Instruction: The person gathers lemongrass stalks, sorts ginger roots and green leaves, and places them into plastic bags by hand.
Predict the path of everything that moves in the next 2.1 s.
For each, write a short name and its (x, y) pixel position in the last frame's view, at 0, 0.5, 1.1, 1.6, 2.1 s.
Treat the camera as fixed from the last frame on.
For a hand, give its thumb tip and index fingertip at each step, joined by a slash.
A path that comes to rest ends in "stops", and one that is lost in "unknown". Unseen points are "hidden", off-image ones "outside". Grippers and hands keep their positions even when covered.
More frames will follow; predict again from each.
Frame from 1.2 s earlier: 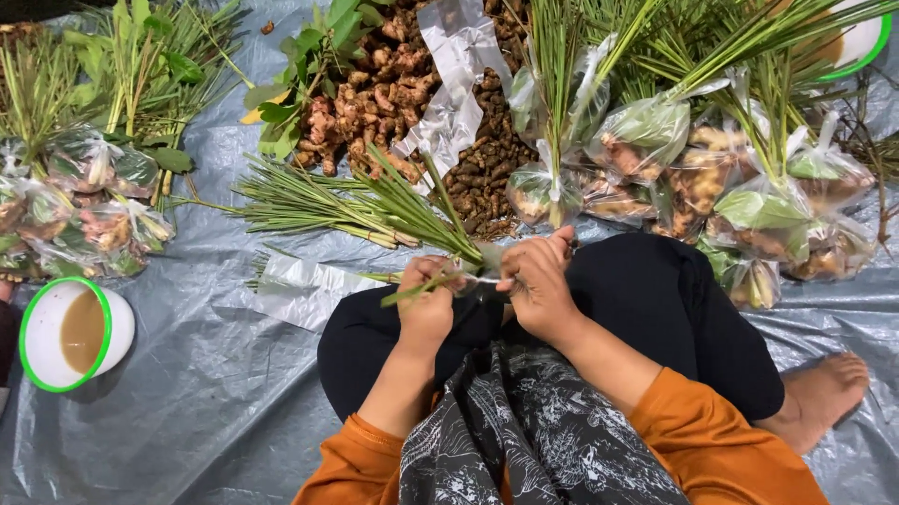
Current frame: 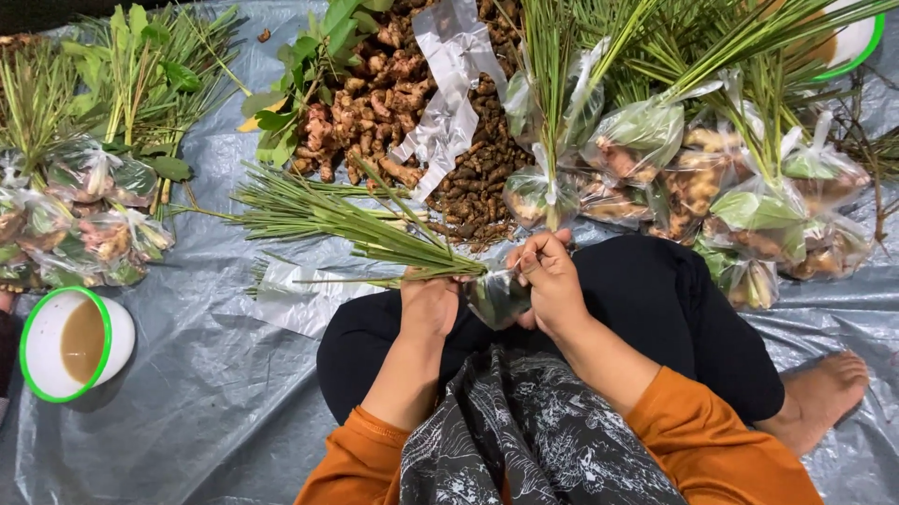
clear plastic bag of lemongrass, leaves and roots: (492, 288) (481, 265) (528, 262) (635, 204) (587, 209)
left hand: (453, 282)/(434, 256) (460, 267)/(445, 267) (515, 293)/(499, 305) (493, 314)/(488, 311) (495, 318)/(493, 316)
right hand: (522, 248)/(527, 257) (499, 271)/(508, 245) (535, 277)/(528, 254) (636, 174)/(671, 155) (594, 172)/(613, 172)

